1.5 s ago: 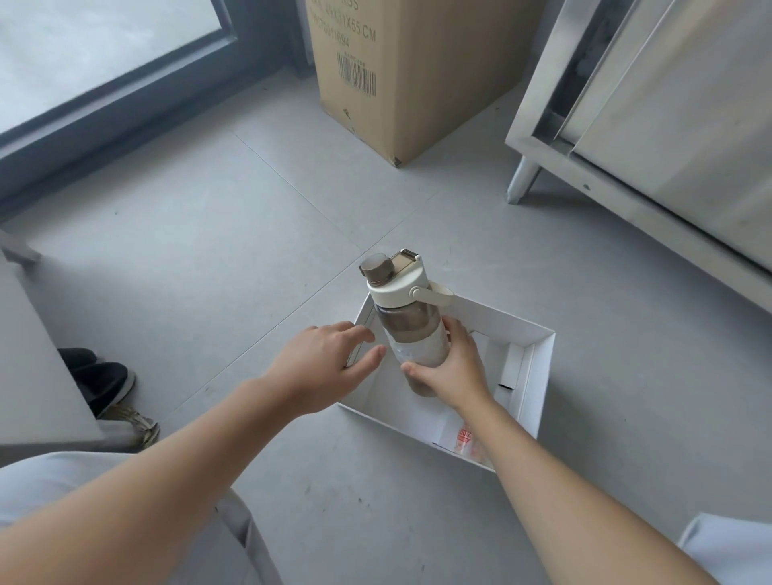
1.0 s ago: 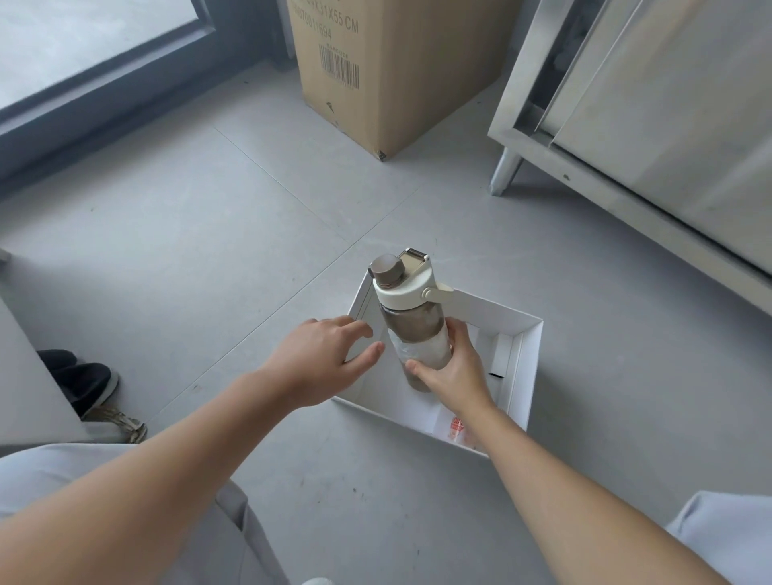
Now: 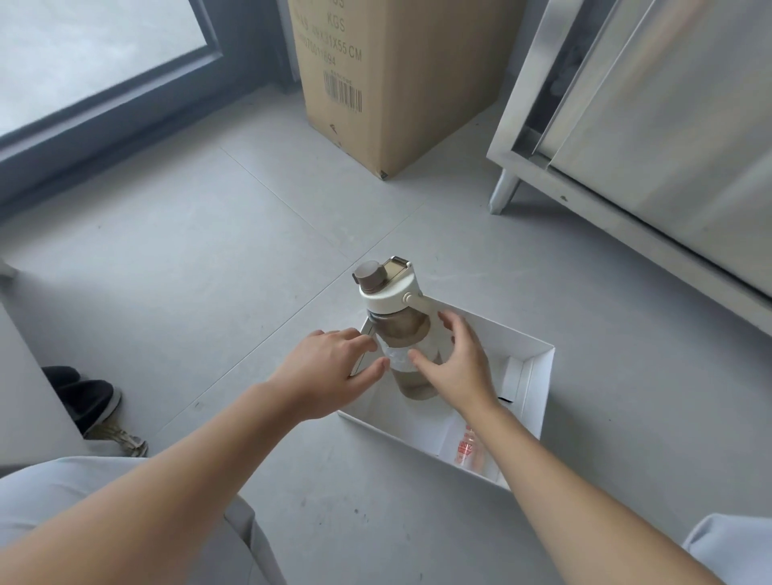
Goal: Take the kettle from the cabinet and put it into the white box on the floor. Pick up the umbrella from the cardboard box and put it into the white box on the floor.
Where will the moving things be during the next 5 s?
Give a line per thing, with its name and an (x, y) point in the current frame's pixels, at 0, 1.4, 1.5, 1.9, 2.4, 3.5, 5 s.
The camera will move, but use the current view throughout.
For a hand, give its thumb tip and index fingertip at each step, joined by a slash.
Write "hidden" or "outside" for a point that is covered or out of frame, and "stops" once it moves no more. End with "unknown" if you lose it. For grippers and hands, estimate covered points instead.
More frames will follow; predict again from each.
brown water bottle with cream lid (kettle): (399, 328) (431, 316) (431, 315) (436, 318) (437, 319) hidden hidden
left hand: (385, 358)/(376, 351) (396, 328)/(385, 322) (399, 328)/(389, 322) (397, 322)/(386, 321) (398, 321)/(385, 317) unknown
right hand: (411, 352)/(438, 316) (423, 333)/(448, 274) (423, 331)/(448, 272) (434, 313)/(462, 253) (426, 320)/(445, 274) unknown

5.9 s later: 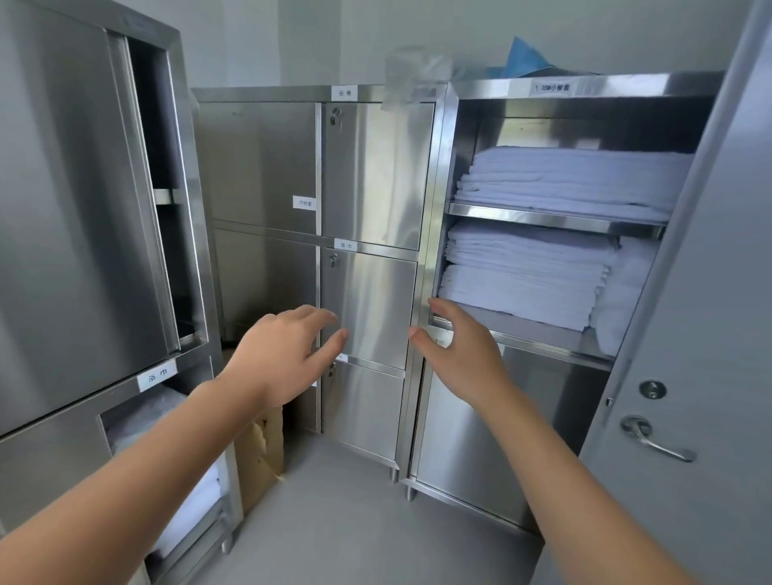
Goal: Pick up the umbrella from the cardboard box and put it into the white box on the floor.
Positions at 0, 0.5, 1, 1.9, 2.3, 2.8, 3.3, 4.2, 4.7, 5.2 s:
left hand: (343, 330)/(336, 323) (392, 326)/(383, 319) (246, 347)/(232, 347) (240, 368)/(228, 372) (311, 328)/(304, 332) (326, 306)/(318, 309) (260, 292)/(248, 300) (236, 289)/(226, 297) (218, 295)/(211, 305) (207, 305)/(207, 315)
right hand: (413, 326)/(428, 298) (446, 318)/(461, 295) (294, 344)/(308, 310) (271, 375)/(283, 350) (329, 337)/(342, 320) (345, 312)/(352, 304) (264, 298)/(263, 287) (246, 285)/(242, 281) (224, 296)/(223, 293) (212, 320)/(214, 319)

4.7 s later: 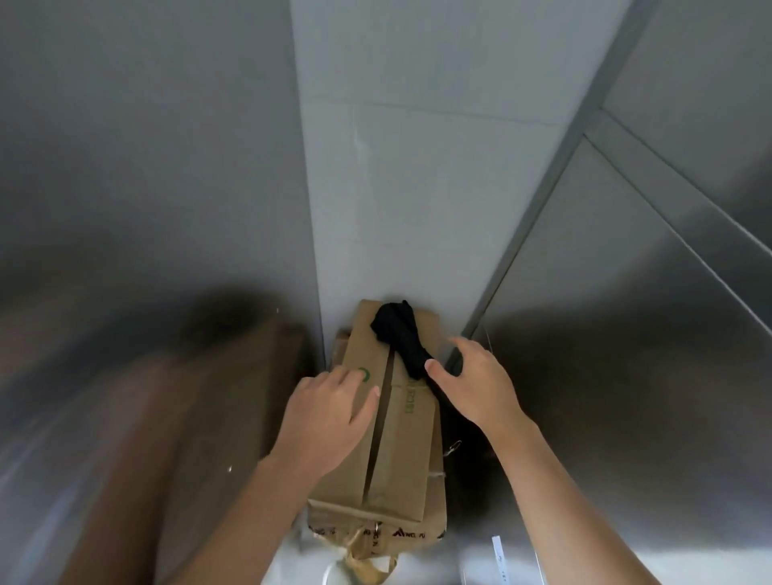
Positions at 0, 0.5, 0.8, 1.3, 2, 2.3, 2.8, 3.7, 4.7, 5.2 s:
black folded umbrella: (405, 341) (405, 341) (403, 337) (403, 343) (415, 346) (427, 365) (352, 490) hidden hidden hidden
left hand: (377, 386)/(370, 376) (382, 353)/(377, 366) (379, 356)/(374, 370) (374, 357)/(372, 364) (399, 382)/(393, 389) (406, 426)/(397, 421) outside unknown
right hand: (428, 359)/(449, 336) (412, 352)/(429, 340) (400, 358)/(413, 350) (403, 365)/(412, 356) (421, 387)/(432, 360) (438, 424)/(455, 393) outside/(397, 536) unknown

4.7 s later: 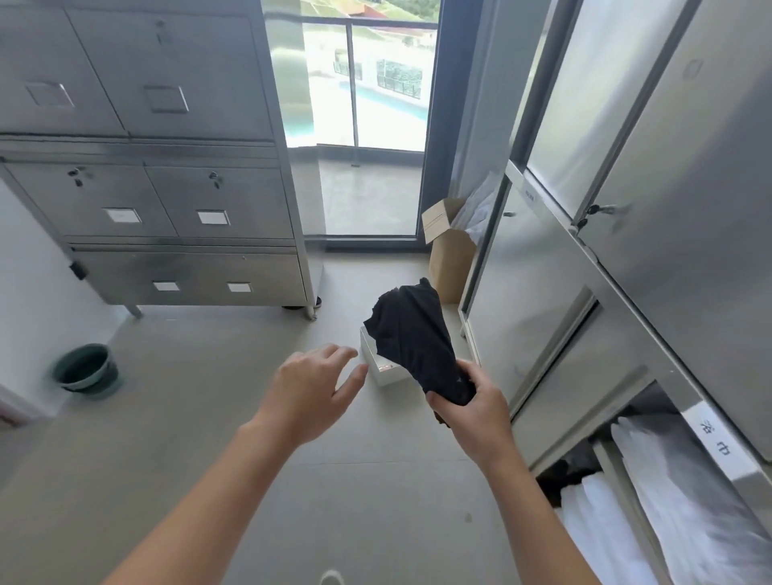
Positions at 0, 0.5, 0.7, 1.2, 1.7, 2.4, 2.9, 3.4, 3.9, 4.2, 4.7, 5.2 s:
black folded umbrella: (421, 344) (370, 262) (371, 243) (384, 211) (390, 193) (376, 232) (375, 277) (391, 284) (392, 287) (390, 290) (379, 313) (376, 330)
left hand: (360, 366)/(353, 359) (331, 284)/(327, 285) (337, 258)/(333, 263) (357, 222)/(351, 231) (368, 200)/(365, 202) (356, 228)/(356, 233) (357, 284)/(358, 287) (381, 295)/(382, 297) (382, 301)/(383, 303) (380, 299)/(383, 303) (362, 321)/(363, 324) (358, 324)/(360, 325)
right hand: (429, 397)/(439, 368) (383, 304)/(390, 285) (381, 284)/(388, 268) (387, 240)/(393, 232) (390, 219)/(396, 214) (371, 252)/(378, 251) (370, 295)/(379, 293) (391, 301)/(397, 298) (394, 305)/(399, 303) (392, 308)/(397, 303) (380, 332)/(385, 324) (378, 346)/(383, 342)

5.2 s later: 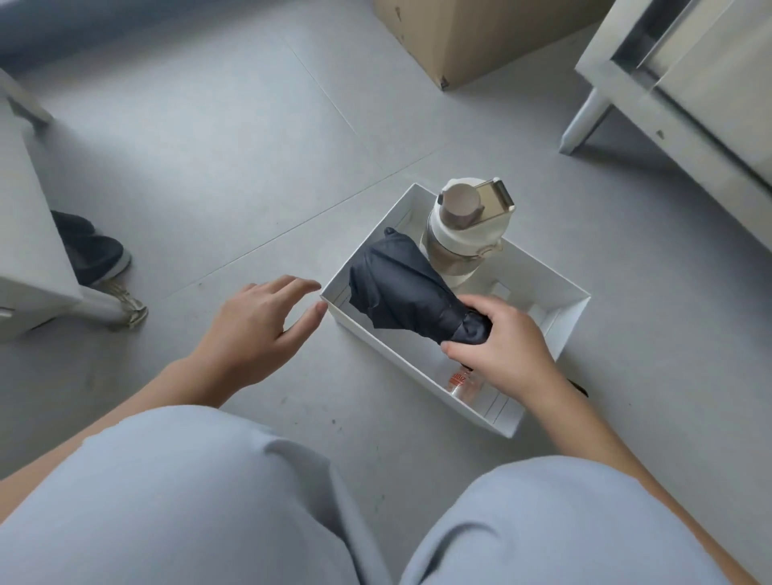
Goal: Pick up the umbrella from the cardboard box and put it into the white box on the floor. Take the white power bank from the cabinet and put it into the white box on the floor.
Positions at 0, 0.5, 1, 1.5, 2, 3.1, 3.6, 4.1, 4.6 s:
black folded umbrella: (414, 296) (400, 310) (422, 322) (428, 331) (429, 346) (456, 349) (456, 349) (456, 349) hidden
left hand: (321, 304)/(320, 291) (336, 297)/(327, 285) (342, 294)/(334, 279) (363, 299)/(353, 283) (365, 302)/(355, 287) (366, 281)/(347, 276) unknown
right hand: (446, 346)/(449, 313) (426, 355)/(434, 321) (466, 363)/(468, 339) (468, 370)/(473, 340) (460, 370)/(458, 350) (474, 311)/(473, 280) unknown

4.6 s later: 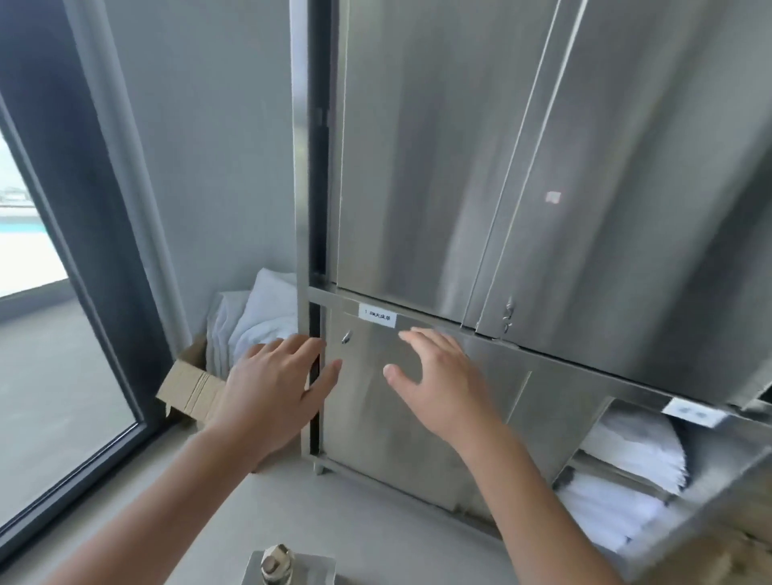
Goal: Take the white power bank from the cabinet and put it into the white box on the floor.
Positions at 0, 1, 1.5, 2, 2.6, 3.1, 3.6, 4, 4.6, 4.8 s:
stainless steel sliding cabinet door: (651, 193) (651, 193) (651, 193) (651, 193) (651, 193) (651, 193) (685, 187) (662, 181) (575, 174) (562, 170)
left hand: (336, 363)/(321, 359) (672, 467)/(604, 416) outside outside outside outside/(754, 315) outside/(740, 309) (750, 307)/(707, 303) (657, 295)/(622, 294) (650, 291)/(615, 292)
right hand: (391, 360)/(402, 326) outside outside outside outside outside outside outside (670, 297)/(682, 275) (651, 294)/(664, 273)

